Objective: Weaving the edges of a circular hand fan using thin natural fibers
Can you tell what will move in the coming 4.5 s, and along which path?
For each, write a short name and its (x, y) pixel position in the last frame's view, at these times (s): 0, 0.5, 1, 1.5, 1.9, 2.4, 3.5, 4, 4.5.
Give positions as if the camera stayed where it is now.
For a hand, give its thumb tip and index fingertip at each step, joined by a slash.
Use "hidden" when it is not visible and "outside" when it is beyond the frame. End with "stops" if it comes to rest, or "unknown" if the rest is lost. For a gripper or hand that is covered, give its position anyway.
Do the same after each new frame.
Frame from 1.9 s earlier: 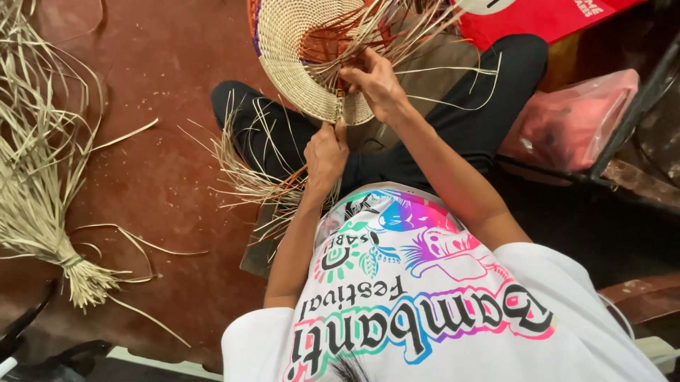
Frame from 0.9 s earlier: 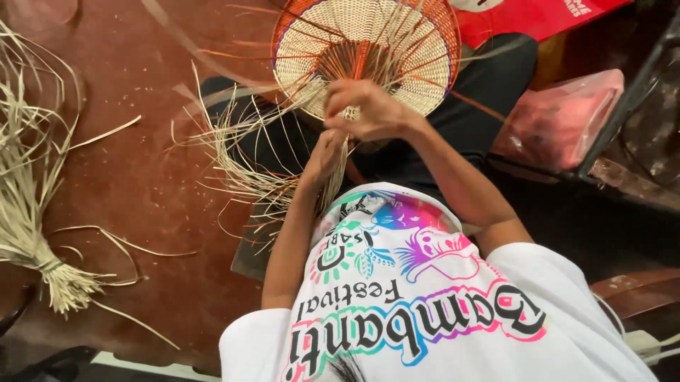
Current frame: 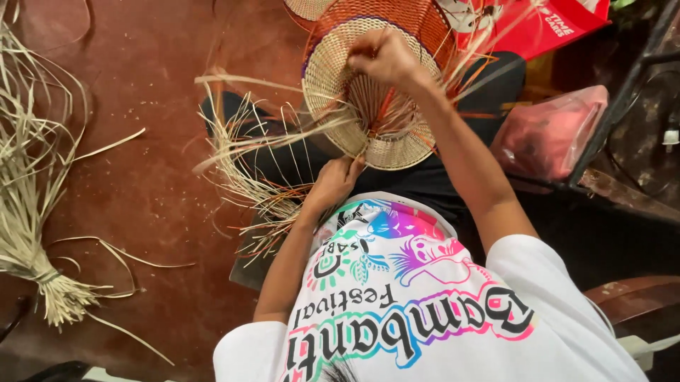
round woven cream and orange hand fan: (376, 76) (392, 88) (359, 63) (371, 66) (364, 57) (326, 52) (118, 42) (78, 53) (307, 50)
left hand: (361, 160)/(354, 173) (363, 173)/(347, 191) (351, 139)/(348, 163) (359, 140)/(356, 163) (345, 141)/(346, 157) (334, 131)/(331, 146) (159, 111)/(182, 121) (79, 112)/(92, 119) (298, 120)/(301, 138)

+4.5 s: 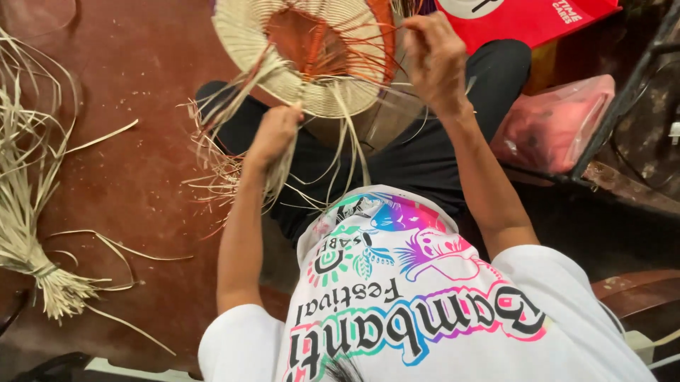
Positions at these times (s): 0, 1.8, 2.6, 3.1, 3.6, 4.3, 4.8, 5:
round woven cream and orange hand fan: (305, 34) (362, 31) (356, 38) (356, 42) (361, 48) (355, 46) (344, 53) (344, 56)
left hand: (296, 108)/(299, 126) (345, 97)/(347, 114) (342, 100)/(336, 115) (342, 141)/(329, 127) (349, 208)/(366, 182) (329, 106)/(329, 111) (329, 123)/(331, 122) (330, 125)/(330, 124)
right hand: (405, 41)/(399, 28) (488, 29)/(498, 10) (358, 107)/(342, 87) (356, 97)/(344, 84) (359, 98)/(345, 87) (351, 104)/(339, 88) (348, 107)/(338, 99) (347, 111)/(339, 99)

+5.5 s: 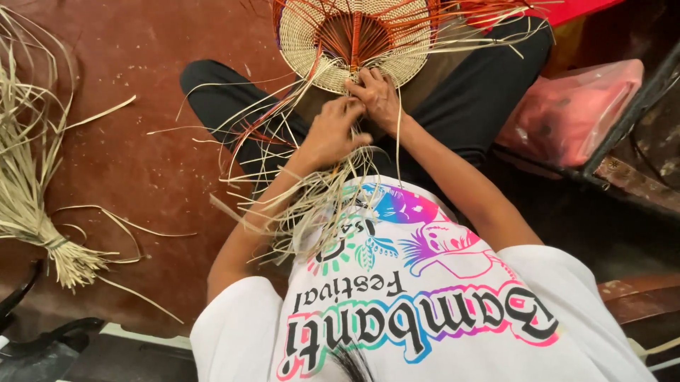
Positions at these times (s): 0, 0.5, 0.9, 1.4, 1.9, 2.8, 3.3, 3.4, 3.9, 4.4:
round woven cream and orange hand fan: (357, 27) (360, 23) (369, 25) (359, 19) (363, 31) (364, 26) (369, 22) (368, 20) (367, 26) (364, 39)
left hand: (373, 138)/(364, 108) (277, 237)/(276, 227) (347, 21)/(338, 3) (348, 49)/(358, 57) (361, 65)/(366, 68) (363, 70)/(345, 36) (367, 63)/(338, 35) (367, 64)/(336, 35) (358, 77)/(360, 35) (343, 47)/(348, 34)
right hand: (345, 99)/(347, 84) (355, 98)/(350, 80) (352, 100)/(346, 82) (362, 93)/(365, 98) (389, 14)/outside outside (342, 24)/(348, 24) (343, 23)/(354, 29) (352, 68)/(362, 70) (373, 153)/(375, 151)

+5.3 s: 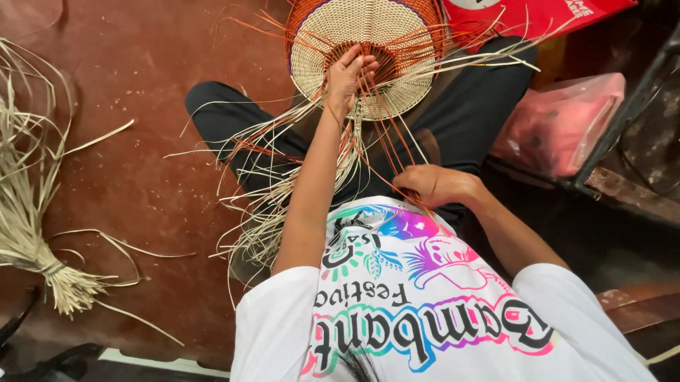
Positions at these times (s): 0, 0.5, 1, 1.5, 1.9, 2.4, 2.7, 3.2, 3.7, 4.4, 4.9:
round woven cream and orange hand fan: (365, 45) (365, 43) (364, 47) (365, 49) (365, 51) (365, 51) (365, 52) (355, 57) (349, 60) (360, 68) (364, 71)
left hand: (361, 58)/(357, 46) (365, 64)/(366, 51) (368, 80)/(376, 62) (348, 55)/(373, 76) (377, 73)/(380, 80) (364, 68)/(368, 79) (362, 81)/(369, 89) (356, 95)/(357, 107) (355, 95)/(356, 109) (342, 108)/(340, 119) (359, 106)/(362, 112)
right hand: (412, 201)/(404, 193) (545, 216)/(512, 178) (387, 62)/(402, 43) (348, 72)/(370, 83) (324, 179)/(325, 166) (385, 82)/(376, 73) (378, 81)/(373, 74) (366, 87)/(359, 85) (345, 86)/(343, 89) (363, 89)/(360, 102) (366, 93)/(365, 104)

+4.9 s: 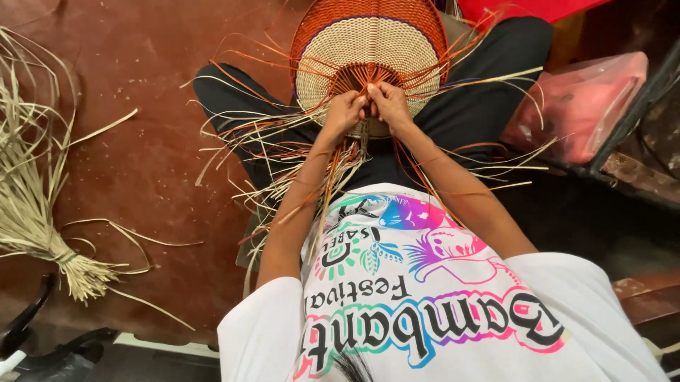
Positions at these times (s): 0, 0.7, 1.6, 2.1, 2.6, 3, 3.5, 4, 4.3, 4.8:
right hand: (371, 85)/(370, 97) (366, 89)/(366, 103) (364, 106)/(368, 118) (367, 114)/(369, 121) (355, 71)/(349, 81) (402, 90)/(411, 87) (368, 111)/(381, 103) (327, 163)/(325, 150) (384, 87)/(401, 75) (401, 76)/(407, 80)

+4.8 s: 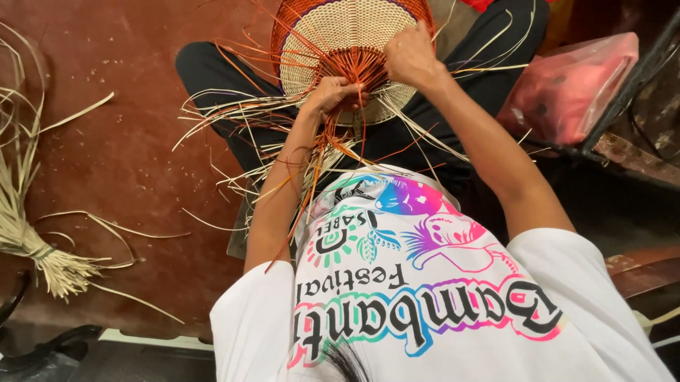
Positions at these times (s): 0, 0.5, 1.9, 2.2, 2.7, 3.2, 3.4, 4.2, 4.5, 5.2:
left hand: (361, 86)/(363, 89) (360, 87)/(354, 92) (349, 87)/(352, 93) (348, 87)/(343, 91) (346, 88)/(344, 95) (344, 75)/(347, 86) (341, 76)/(344, 86) (335, 81)/(335, 92) (327, 81)/(330, 97) (366, 47)/(361, 56)
right hand: (397, 57)/(403, 61) (347, 84)/(344, 88) (358, 76)/(357, 88) (362, 79)/(366, 93) (347, 83)/(349, 81) (347, 85)/(352, 99) (348, 91)/(344, 99) (344, 89)/(350, 88) (349, 73)/(350, 92) (345, 83)/(352, 97)

